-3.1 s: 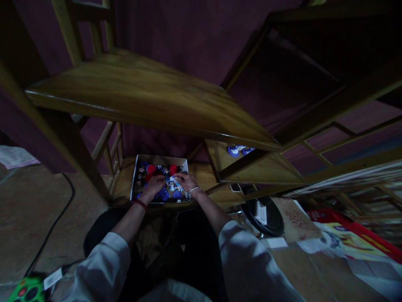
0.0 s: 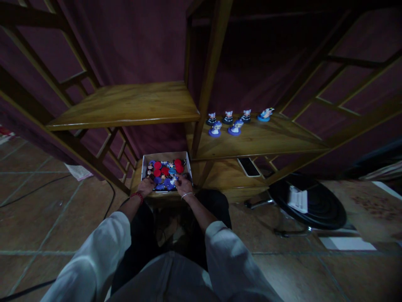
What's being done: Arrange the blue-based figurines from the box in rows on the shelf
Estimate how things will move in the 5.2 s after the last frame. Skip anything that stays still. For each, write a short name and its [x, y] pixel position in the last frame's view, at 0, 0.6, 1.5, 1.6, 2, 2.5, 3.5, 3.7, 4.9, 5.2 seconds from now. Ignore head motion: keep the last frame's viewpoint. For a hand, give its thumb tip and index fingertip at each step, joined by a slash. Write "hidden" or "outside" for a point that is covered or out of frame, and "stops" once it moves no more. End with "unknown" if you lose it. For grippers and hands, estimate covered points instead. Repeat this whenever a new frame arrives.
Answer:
left hand: [155, 184]/[155, 186] [157, 183]/[155, 184] [157, 180]/[155, 180] [157, 180]/[156, 180] [158, 180]/[159, 178] [163, 183]/[163, 181] [159, 180]/[159, 180] stops
right hand: [177, 182]/[175, 176] [177, 182]/[176, 176] [177, 182]/[176, 175] [177, 182]/[177, 176] [176, 182]/[175, 176] [174, 179]/[175, 175] [167, 182]/[167, 177] stops

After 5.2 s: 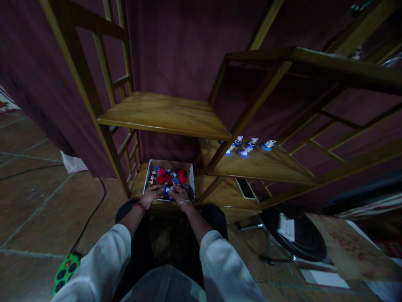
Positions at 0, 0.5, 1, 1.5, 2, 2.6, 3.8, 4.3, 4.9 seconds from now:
white and blue figurine on a round blue base: [167, 190] [168, 190] [168, 191] [168, 191] [168, 190] [168, 191] [182, 182] [187, 187] [190, 191]
left hand: [165, 188]/[163, 188] [165, 190]/[163, 188] [166, 190]/[163, 189] [166, 192]/[163, 190] [165, 192]/[164, 190] [166, 192]/[164, 190] [175, 184]/[175, 180] [179, 187]/[180, 178] [183, 188]/[185, 183]
right hand: [169, 190]/[170, 187] [169, 192]/[170, 188] [169, 192]/[170, 188] [169, 193]/[169, 188] [169, 193]/[168, 188] [168, 193]/[168, 189] [183, 185]/[180, 179] [187, 191]/[184, 184] [192, 194]/[186, 188]

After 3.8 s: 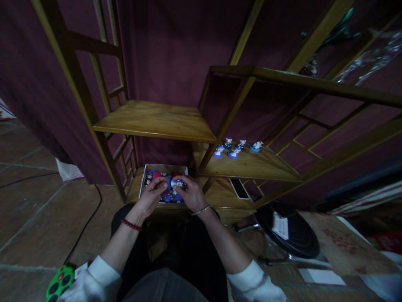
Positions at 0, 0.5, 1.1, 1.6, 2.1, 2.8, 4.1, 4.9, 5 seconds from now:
white and blue figurine on a round blue base: [175, 183] [178, 187] [181, 190] [182, 189] [181, 189] [181, 188] [179, 189] [177, 192] [176, 192]
left hand: [167, 184]/[168, 181] [171, 187]/[172, 179] [174, 187]/[177, 184] [176, 188]/[177, 183] [175, 189]/[176, 182] [174, 188]/[175, 182] [172, 187]/[173, 184] [171, 188]/[172, 187] [171, 187]/[172, 188]
right hand: [176, 186]/[172, 180] [179, 191]/[176, 184] [183, 193]/[177, 187] [182, 193]/[177, 186] [181, 192]/[178, 185] [179, 191]/[177, 186] [179, 192]/[174, 184] [180, 193]/[173, 187] [180, 192]/[173, 187]

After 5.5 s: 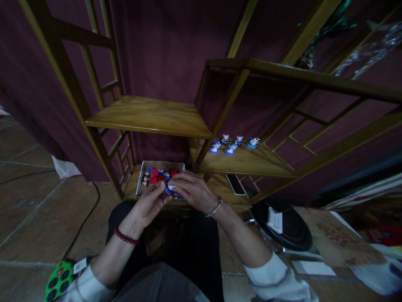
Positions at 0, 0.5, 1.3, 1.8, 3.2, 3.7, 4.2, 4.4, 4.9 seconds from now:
right hand: [175, 189]/[166, 186] [174, 187]/[168, 182] [175, 188]/[170, 182] [174, 187]/[170, 181] [172, 187]/[166, 185] [172, 184]/[171, 174] [171, 184]/[172, 175] stops

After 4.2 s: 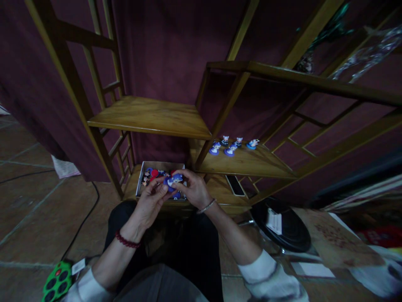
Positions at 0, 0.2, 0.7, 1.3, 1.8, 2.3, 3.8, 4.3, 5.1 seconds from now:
white and blue figurine on a round blue base: [173, 181] [173, 182] [174, 183] [179, 184] [185, 186] [206, 187] [257, 155] [253, 153] [251, 152]
left hand: [169, 186]/[167, 179] [168, 187]/[168, 180] [169, 188]/[169, 180] [173, 190]/[173, 184] [180, 192]/[180, 186] [204, 193]/[204, 187] [266, 172]/[267, 162] [269, 174]/[261, 164] [266, 172]/[258, 162]
right hand: [172, 185]/[172, 175] [172, 185]/[172, 177] [173, 185]/[172, 178] [178, 187]/[177, 178] [184, 188]/[182, 178] [205, 190]/[203, 179] [257, 157]/[255, 150] [252, 155]/[249, 148] [251, 155]/[247, 149]

